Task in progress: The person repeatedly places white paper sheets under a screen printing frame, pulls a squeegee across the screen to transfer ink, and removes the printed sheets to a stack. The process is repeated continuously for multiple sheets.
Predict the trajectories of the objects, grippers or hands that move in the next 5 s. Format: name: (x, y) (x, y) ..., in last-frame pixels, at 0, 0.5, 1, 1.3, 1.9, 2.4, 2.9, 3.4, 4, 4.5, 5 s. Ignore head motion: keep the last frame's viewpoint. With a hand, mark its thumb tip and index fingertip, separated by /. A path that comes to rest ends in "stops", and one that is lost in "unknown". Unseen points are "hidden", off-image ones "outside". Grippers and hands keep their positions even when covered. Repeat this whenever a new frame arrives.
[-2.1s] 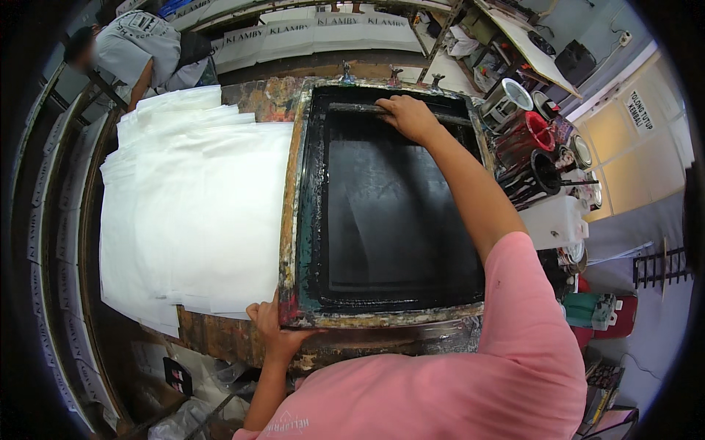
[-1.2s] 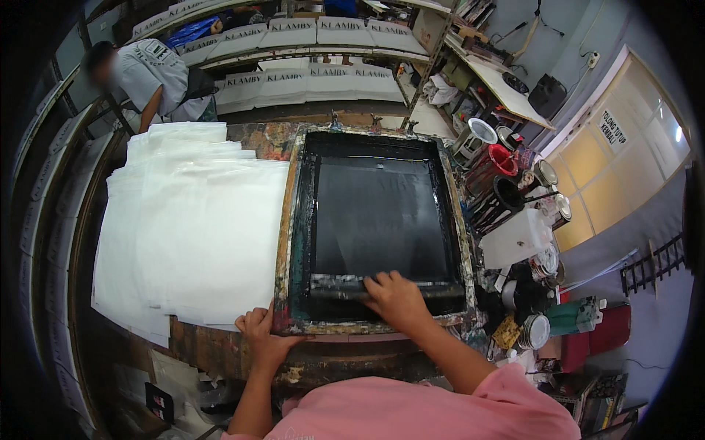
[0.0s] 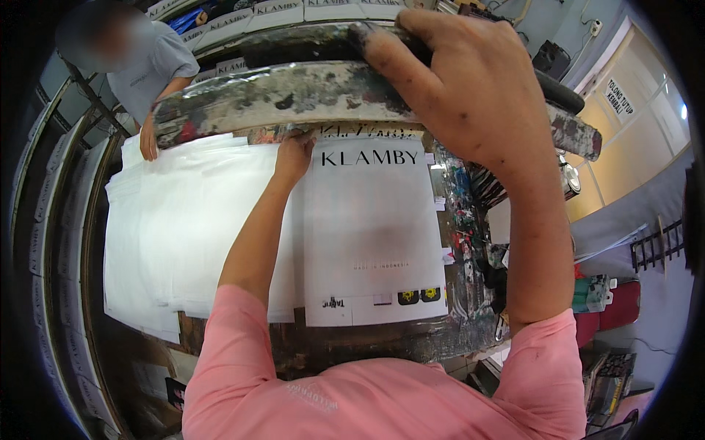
wooden screen printing frame: (369, 88) (357, 77) (351, 144) (348, 179) (392, 172) (342, 134) (371, 205) (373, 202) (374, 199) (368, 161) (338, 94)
black squeegee: (408, 46) (410, 35) (415, 108) (427, 139) hidden hidden (392, 291) (378, 185) (402, 257) (434, 143) (412, 46)
white paper sheet: (370, 214) (355, 210) (216, 228) (169, 225) (169, 225) (169, 225) hidden hidden hidden hidden hidden
white paper sheet: hidden hidden hidden (256, 241) (371, 223) (372, 226) (372, 226) (372, 226) (372, 226) (372, 226) (370, 216)
left hand: (313, 144)/(309, 139) (272, 148)/(270, 156) (138, 262)/(137, 267) (312, 316)/(288, 270) (427, 318)/(416, 262) (387, 274)/(363, 235) (316, 318)/(273, 279) (318, 332)/(276, 290) (318, 320)/(273, 280) (244, 214)/(205, 186) (318, 140)/(318, 132)
right hand: (377, 60)/(415, 61) (376, 35)/(432, 50) (381, 105)/(413, 69) (375, 130)/(414, 101) (421, 173)/(465, 183) (375, 79)/(421, 88) (375, 311)/(379, 290) (362, 200)/(362, 180) (378, 264)/(386, 250) (400, 156)/(429, 130) (408, 45)/(435, 33)

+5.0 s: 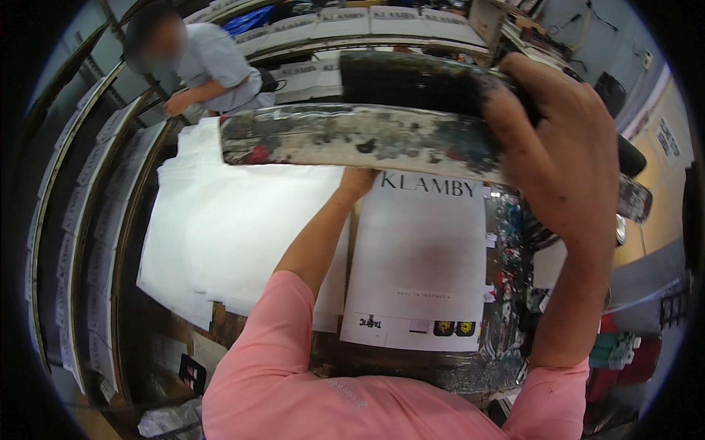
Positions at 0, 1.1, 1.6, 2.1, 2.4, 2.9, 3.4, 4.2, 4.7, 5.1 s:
wooden screen printing frame: (413, 134) (417, 170) (428, 192) (428, 215) (428, 226) (426, 236) (426, 239) (432, 250) (423, 234) (429, 120)
black squeegee: (490, 93) (499, 139) (495, 161) (490, 182) (488, 193) (442, 171) (436, 183) (433, 321) (480, 217) (461, 72)
white paper sheet: (421, 242) (215, 229) (215, 229) (215, 229) (215, 229) hidden hidden hidden hidden hidden
white paper sheet: hidden (294, 247) (424, 244) (426, 249) (420, 286) (420, 286) (420, 286) (420, 286) (420, 286) (389, 222)
left hand: (380, 159)/(380, 150) (334, 326)/(323, 277) (456, 348)/(460, 289) (465, 348)/(472, 294) (373, 279)/(337, 226) (350, 340)/(318, 304) (345, 344)/(314, 318) (348, 327)/(317, 294) (312, 209)/(308, 198) (342, 167)/(333, 167)
right hand: (488, 96)/(511, 80) (472, 132)/(505, 119) (502, 140)/(531, 163) unknown

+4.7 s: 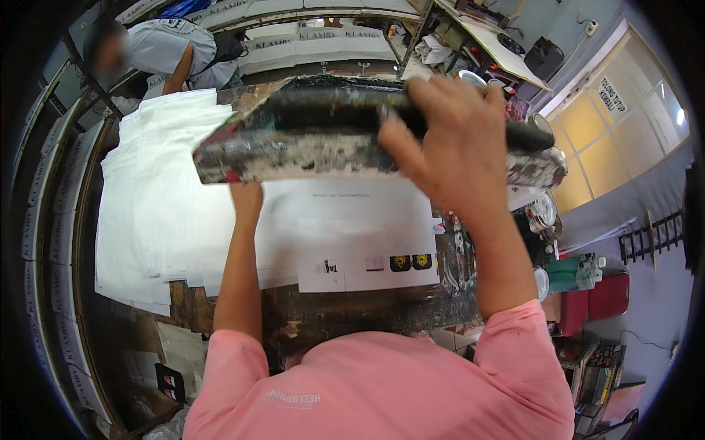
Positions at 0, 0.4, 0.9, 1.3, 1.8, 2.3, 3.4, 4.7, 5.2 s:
wooden screen printing frame: (363, 137) (359, 32) (358, 70) (351, 93) (353, 87) (344, 76) (366, 178) (363, 101) (362, 56)
black squeegee: (413, 115) outside (412, 33) (419, 58) hidden hidden (378, 198) (421, 80) (403, 15)
white paper sheet: (363, 209) (329, 167) (235, 182) (175, 204) (175, 204) (175, 204) hidden hidden hidden
white paper sheet: hidden hidden hidden hidden (363, 185) (369, 189) hidden (357, 199) (368, 179)
left hand: (254, 167)/(249, 158) (279, 128)/(270, 130) (180, 159)/(177, 163) (137, 195)/(118, 194) (396, 285)/(385, 222) (411, 287)/(402, 235) (308, 299)/(272, 268) (266, 145)/(236, 130) (314, 114)/(315, 107)
right hand: (392, 127)/(420, 109) outside/(431, 14) (397, 27)/(416, 14) (391, 56)/(416, 38) (390, 25)/(436, 65) (389, 14)/(431, 52) (365, 212)/(365, 192) (404, 79)/(429, 64) (407, 10)/(441, 25)

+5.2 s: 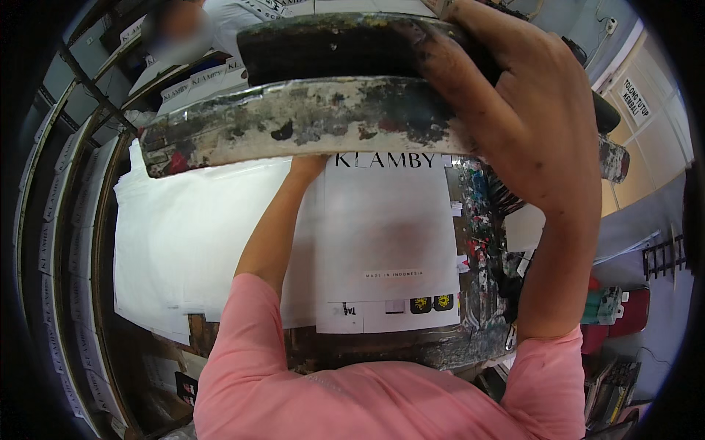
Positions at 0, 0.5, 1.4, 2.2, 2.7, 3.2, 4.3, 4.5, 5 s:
wooden screen printing frame: (369, 115) (362, 155) (366, 168) (354, 147) (403, 177) (388, 213) (388, 220) (392, 217) (392, 225)
black squeegee: (424, 49) (445, 98) hidden hidden (467, 133) (400, 191) (402, 286) (404, 287) (423, 273)
white paper sheet: (388, 220) (297, 243) (199, 286) (199, 286) hidden hidden hidden hidden hidden
white paper sheet: hidden hidden (298, 248) (391, 227) (398, 243) hidden hidden hidden hidden
left hand: (330, 138)/(331, 130) (196, 210)/(197, 211) (380, 330)/(354, 275) (446, 326)/(441, 270) (381, 271)/(342, 221) (328, 326)/(287, 292) (324, 332)/(287, 299) (321, 322)/(291, 297) (296, 298)/(239, 253)
right hand: (431, 46)/(477, 60) (432, 105)/(471, 90) (417, 111)/(469, 115) (426, 80)/(434, 40) (408, 134)/(447, 80) (398, 198)/(392, 184) (387, 301)/(388, 276) (384, 297)/(396, 279) (404, 285)/(418, 255)

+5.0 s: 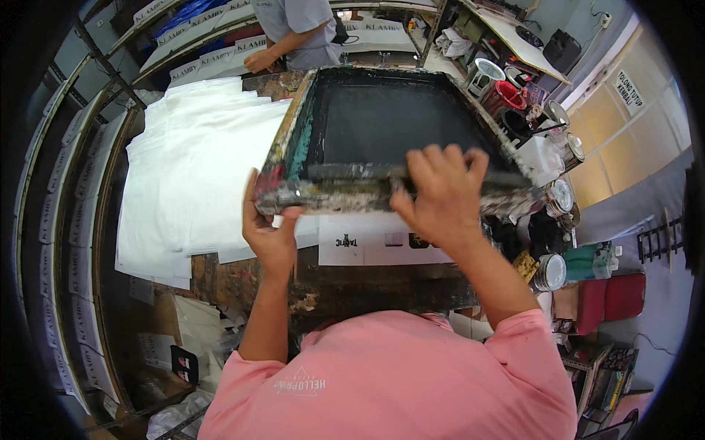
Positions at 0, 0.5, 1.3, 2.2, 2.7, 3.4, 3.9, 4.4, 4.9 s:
wooden screen printing frame: (391, 137) (368, 51) (381, 57) (376, 72) (374, 51) (390, 151) (386, 160) (384, 154) (384, 147)
black squeegee: (419, 176) (414, 19) (430, 29) hidden hidden (411, 206) (397, 186) (393, 97) (411, 215)
white paper sheet: hidden (384, 152) (354, 163) (285, 146) (285, 146) (285, 146) (285, 146) hidden hidden
left hand: (304, 208)/(254, 174) (323, 114)/(324, 109) (262, 137)/(262, 143) (422, 266)/(408, 211) (453, 271)/(444, 219) (326, 243)/(291, 205) (328, 271)/(291, 231) (331, 268)/(288, 224) (329, 242)/(279, 206)
right hand: (403, 188)/(413, 160) (408, 20)/(426, 17) (406, 23)/(434, 27) (406, 40)/(439, 58) (397, 7)/(435, 27) (396, 218)/(400, 196) (387, 203)/(385, 177) (376, 104)/(386, 98) (397, 229)/(400, 206)

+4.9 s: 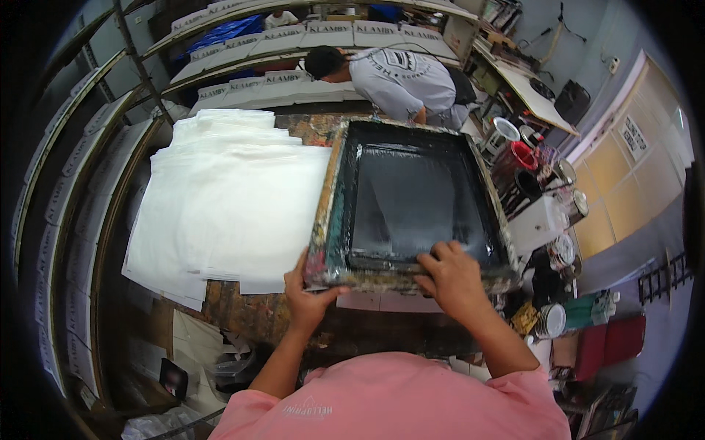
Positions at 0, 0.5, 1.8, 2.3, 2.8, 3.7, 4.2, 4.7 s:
wooden screen printing frame: (410, 203) (418, 126) (417, 137) (416, 128) (397, 114) (406, 210) (402, 206) (406, 216)
black squeegee: (430, 267) (459, 99) (464, 112) hidden hidden (422, 201) (415, 152) (416, 202)
white paper sheet: hidden (404, 219) (260, 196) (260, 196) (260, 196) (260, 196) hidden hidden
left hand: (350, 286)/(305, 247) (354, 163)/(350, 161) (262, 218)/(243, 195) (436, 305)/(427, 254) (452, 310)/(449, 262) (347, 305)/(311, 265) (348, 317)/(310, 270) (339, 313)/(310, 287)
right hand: (416, 279)/(421, 259) (443, 92)/(465, 86) (444, 108)/(464, 94) (442, 94)/(463, 109) (444, 66)/(447, 58) (423, 208)/(417, 193) (407, 154)/(405, 144) (401, 210)/(405, 196)

